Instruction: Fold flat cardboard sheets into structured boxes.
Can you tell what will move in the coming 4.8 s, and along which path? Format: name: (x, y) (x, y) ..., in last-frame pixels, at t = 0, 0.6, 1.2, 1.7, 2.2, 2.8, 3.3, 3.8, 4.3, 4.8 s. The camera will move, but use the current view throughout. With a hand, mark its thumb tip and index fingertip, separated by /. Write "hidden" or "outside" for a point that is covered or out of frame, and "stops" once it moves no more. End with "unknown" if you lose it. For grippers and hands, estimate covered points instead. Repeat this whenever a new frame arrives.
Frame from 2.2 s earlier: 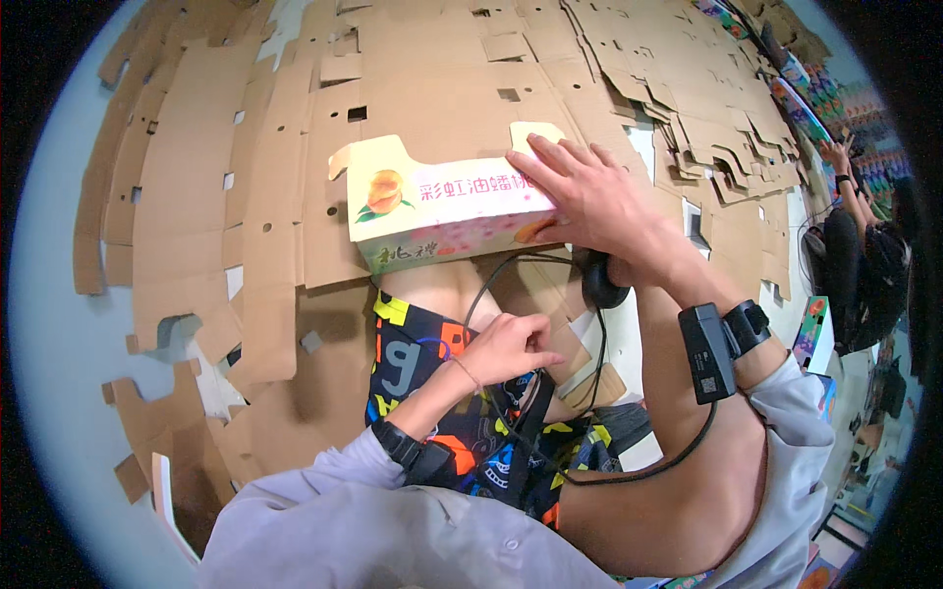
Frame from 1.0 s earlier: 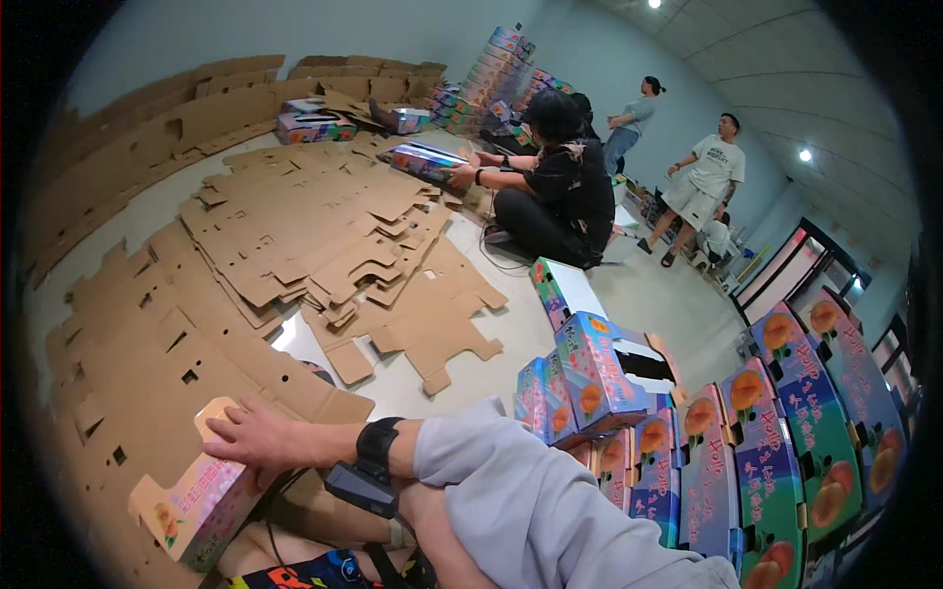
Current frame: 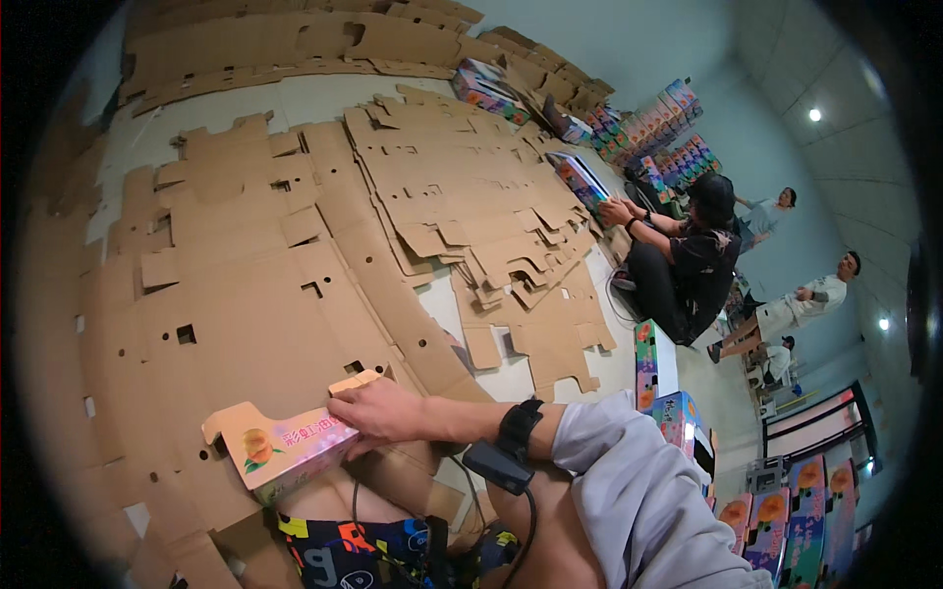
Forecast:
printed cardboard peach box blank: (258, 375) (271, 350) (268, 337) (269, 347) (272, 345) (274, 342) (275, 342) (271, 341) (267, 352) (266, 353)
left hand: (281, 564)/(266, 557) (254, 551)/(237, 545) (235, 536)/(233, 552) (278, 573)/(263, 559) (283, 434)/(244, 402) (287, 457)/(204, 410) (264, 452)/(213, 425) (266, 449)/(208, 414) (229, 550)/(171, 525) (166, 547)/(140, 522)
right hand: (355, 459)/(339, 410) (332, 421)/(325, 377) (339, 415)/(333, 376) (341, 424)/(334, 383) (349, 422)/(344, 381) (360, 424)/(343, 337) (363, 420)/(338, 335) (355, 414)/(351, 325) (449, 314)/(440, 287) (473, 358)/(460, 331)

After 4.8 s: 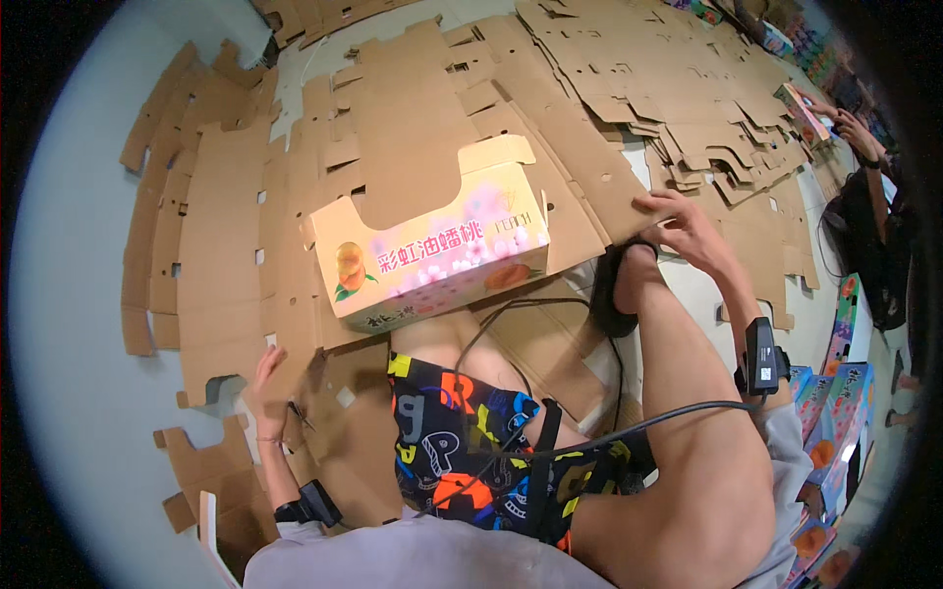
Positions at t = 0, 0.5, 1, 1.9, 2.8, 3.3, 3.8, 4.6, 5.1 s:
printed cardboard peach box blank: (420, 191) (422, 200) (436, 197) (442, 190) (443, 201) (437, 206) stops
left hand: (283, 371)/(268, 347) (286, 328)/(276, 318) (347, 266)/(319, 257) (340, 267)/(323, 255) (312, 275)/(334, 279) (373, 397)/(386, 403) (377, 398)/(389, 404) stops
right hand: (651, 231)/(638, 197) (613, 230)/(618, 193) (593, 243)/(593, 186) (573, 218)/(598, 194) (576, 222)/(610, 199) (601, 203)/(606, 206) (601, 207)/(601, 210) (608, 207)/(600, 218) (591, 206)/(600, 208)

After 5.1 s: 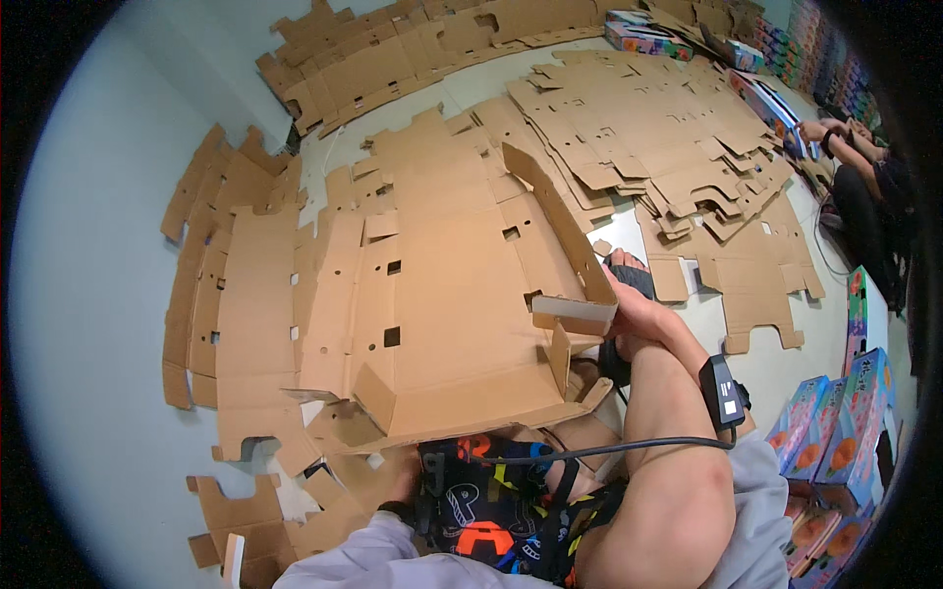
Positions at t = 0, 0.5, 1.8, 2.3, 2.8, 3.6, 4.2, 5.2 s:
printed cardboard peach box blank: (457, 280) (463, 281) (460, 287) (463, 283) (479, 290) (461, 289) (479, 290) (472, 294)
left hand: (415, 464)/(423, 467) (419, 465)/(426, 466) (417, 469)/(426, 471) (391, 460)/(402, 463) (403, 452)/(415, 459) (285, 380)/(315, 365) (414, 335)/(406, 309) (434, 341)/(404, 308)
right hand: (594, 268)/(606, 268) (602, 268)/(619, 266) (604, 263)/(617, 265) (597, 258)/(580, 276) (609, 268)/(621, 271) (617, 251)/(606, 257) (602, 256)/(605, 266) (593, 280)/(601, 270)

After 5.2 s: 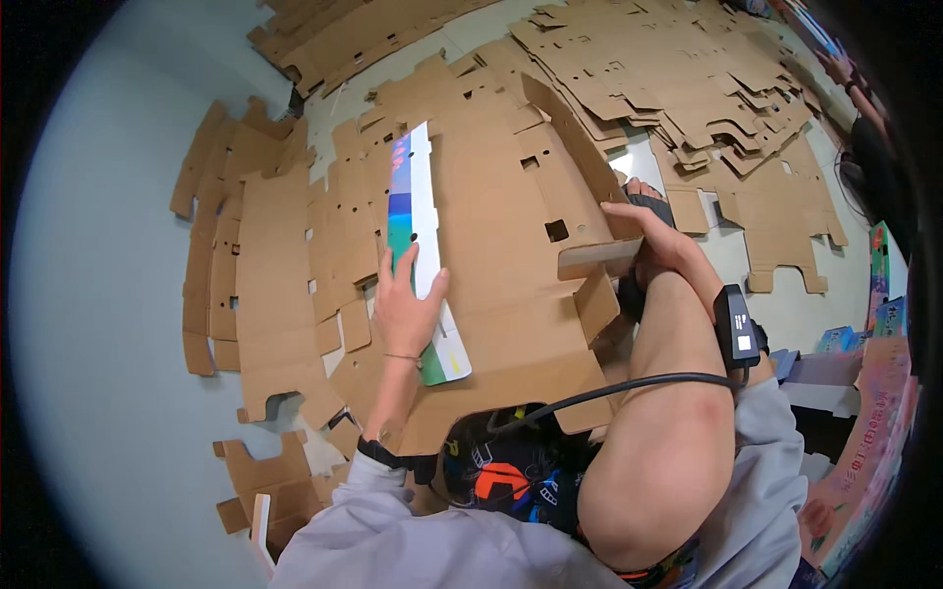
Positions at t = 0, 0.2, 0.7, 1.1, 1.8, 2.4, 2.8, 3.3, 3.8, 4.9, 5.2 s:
printed cardboard peach box blank: (483, 228) (482, 225) (481, 205) (441, 58) (397, 140) (421, 169) (438, 154) (483, 185) (496, 182) (493, 188) (497, 182)
left hand: (447, 278)/(415, 247) (385, 281)/(368, 261) (386, 315)/(383, 292) (284, 275)/(330, 234) (420, 256)/(457, 227) (438, 239)/(452, 235) (417, 294)/(434, 248) (421, 314)/(451, 297) (508, 298)/(507, 283) (488, 304)/(485, 288) (478, 290)/(481, 280)
right hand: (607, 209)/(616, 201) (616, 215)/(611, 205) (614, 218)/(621, 175) (692, 118)/(693, 83) (650, 238)/(637, 230) (621, 259)/(619, 249) (624, 249)/(620, 243) (644, 344)/(629, 336) (622, 237)/(621, 229) (624, 244)/(617, 243) (613, 222)/(606, 233)

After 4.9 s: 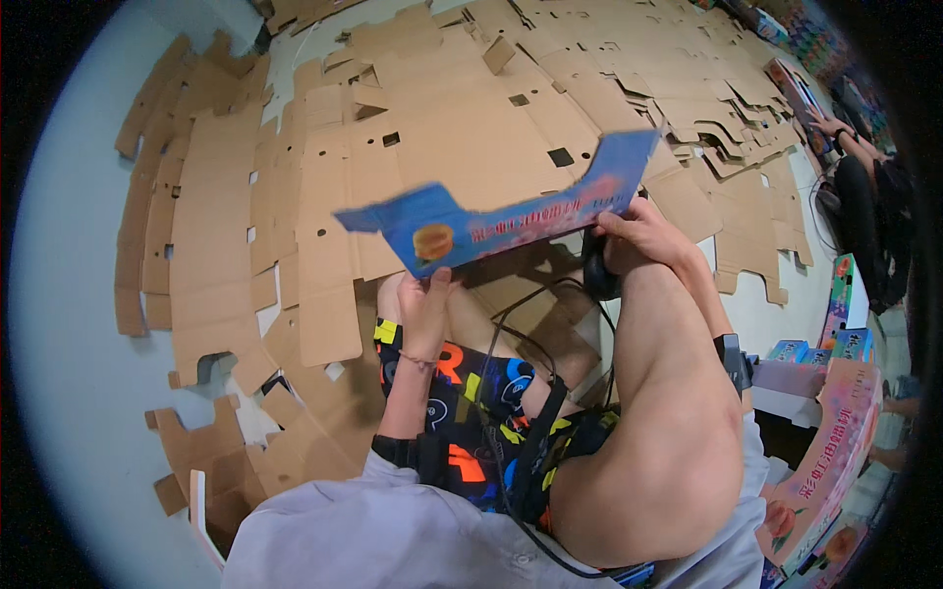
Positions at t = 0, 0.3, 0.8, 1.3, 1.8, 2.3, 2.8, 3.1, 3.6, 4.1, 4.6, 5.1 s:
printed cardboard peach box blank: (464, 140) (469, 134) (476, 118) (475, 136) (491, 135) (494, 129) (493, 140) (493, 129) (495, 135) (490, 137) (477, 134) (464, 142)
left hand: (442, 265)/(439, 247) (433, 249)/(435, 238) (432, 223)/(441, 222) (446, 238)/(432, 229) (511, 250)/(531, 187) (497, 241)/(524, 188) (502, 241)/(528, 189) (504, 239)/(533, 188) (509, 244)/(530, 194) (505, 242)/(530, 191) (505, 310)/(513, 255) (336, 337)/(301, 293)
right hand: (598, 219)/(588, 217) (589, 195)/(577, 205) (595, 186)/(584, 191) (589, 179)/(588, 200) (572, 177)/(581, 199) (582, 184)/(580, 197) (635, 185)/(625, 204) (692, 266)/(679, 271) (689, 153)/(704, 158) (603, 182)/(610, 152) (584, 212)/(590, 158) (589, 212)/(593, 152)

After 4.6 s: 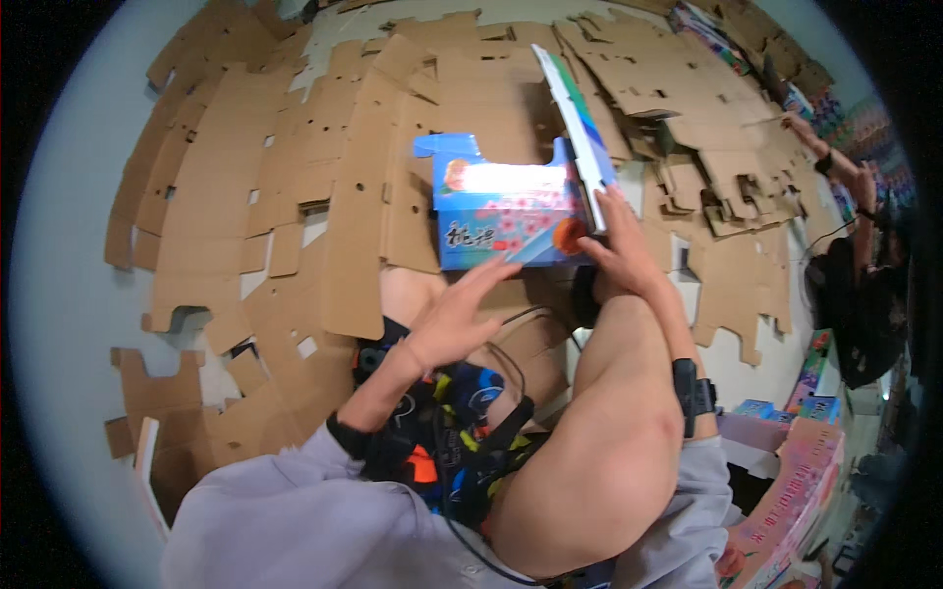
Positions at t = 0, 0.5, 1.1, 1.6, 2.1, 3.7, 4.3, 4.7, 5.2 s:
printed cardboard peach box blank: (494, 147) (480, 152) (504, 151) (504, 141) (496, 158) (508, 171) stops
left hand: (487, 319)/(505, 268) (317, 315)/(292, 263) (345, 264)/(355, 222) (334, 228)/(302, 196) (362, 213)/(337, 174) (494, 244)/(496, 212) stops

